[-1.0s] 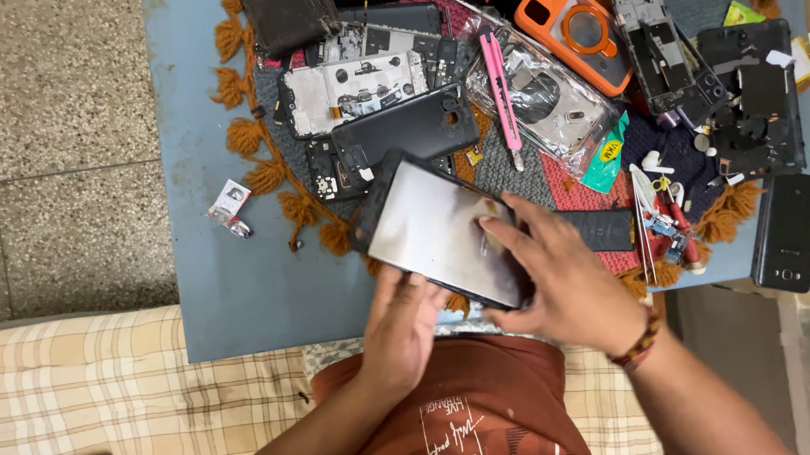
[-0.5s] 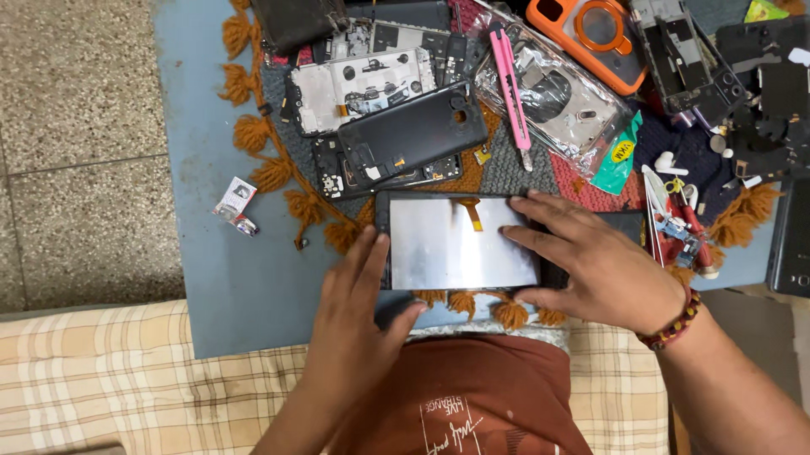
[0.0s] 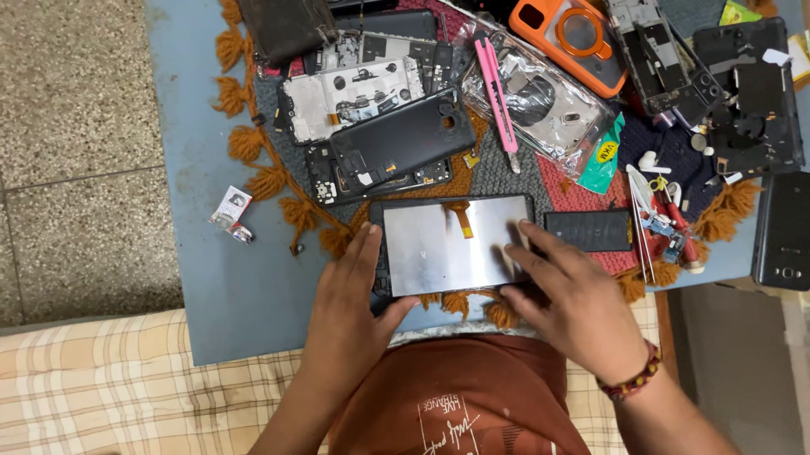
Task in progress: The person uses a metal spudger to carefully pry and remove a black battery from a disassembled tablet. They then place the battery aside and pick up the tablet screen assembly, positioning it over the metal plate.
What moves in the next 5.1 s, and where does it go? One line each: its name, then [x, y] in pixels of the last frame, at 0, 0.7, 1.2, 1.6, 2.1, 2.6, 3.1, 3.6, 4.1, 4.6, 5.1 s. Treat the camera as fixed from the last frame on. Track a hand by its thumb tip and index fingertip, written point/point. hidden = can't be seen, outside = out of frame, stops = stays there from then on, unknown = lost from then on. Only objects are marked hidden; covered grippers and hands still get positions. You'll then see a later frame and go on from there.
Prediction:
left hand: [413, 304]/[370, 228] [419, 304]/[374, 237] [414, 298]/[388, 254] [414, 300]/[390, 260] [416, 299]/[383, 265] [416, 302]/[386, 270] [417, 304]/[388, 264] [413, 302]/[390, 265] [409, 296]/[384, 255] stops
right hand: [506, 293]/[512, 248] [516, 284]/[528, 256] [516, 283]/[527, 261] [525, 289]/[541, 267] [544, 272]/[558, 241] [542, 270]/[552, 241] [538, 262]/[536, 228] [477, 292]/[495, 240] [496, 271]/[491, 242] [485, 272]/[481, 243] [482, 276]/[478, 246]

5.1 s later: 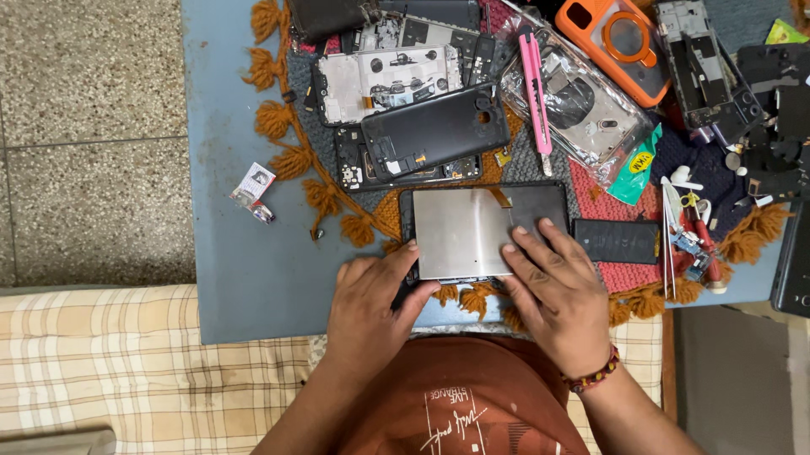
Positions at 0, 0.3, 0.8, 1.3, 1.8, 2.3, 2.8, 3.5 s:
tablet screen assembly with silver back and black frame: [486, 233] [486, 231] [486, 231] [489, 230] [489, 229] [483, 229] [479, 229] [466, 239]
left hand: [435, 289]/[413, 247] [434, 288]/[418, 251] [432, 288]/[421, 254] [432, 289]/[423, 256] [426, 284]/[421, 253] [422, 286]/[418, 260] [421, 285]/[416, 260] [404, 294]/[404, 276]
right hand: [507, 277]/[507, 248] [507, 280]/[508, 248] [512, 281]/[504, 250] [528, 277]/[513, 258] [521, 273]/[533, 256] [512, 274]/[521, 256] [510, 274]/[516, 256] [503, 288]/[511, 273]

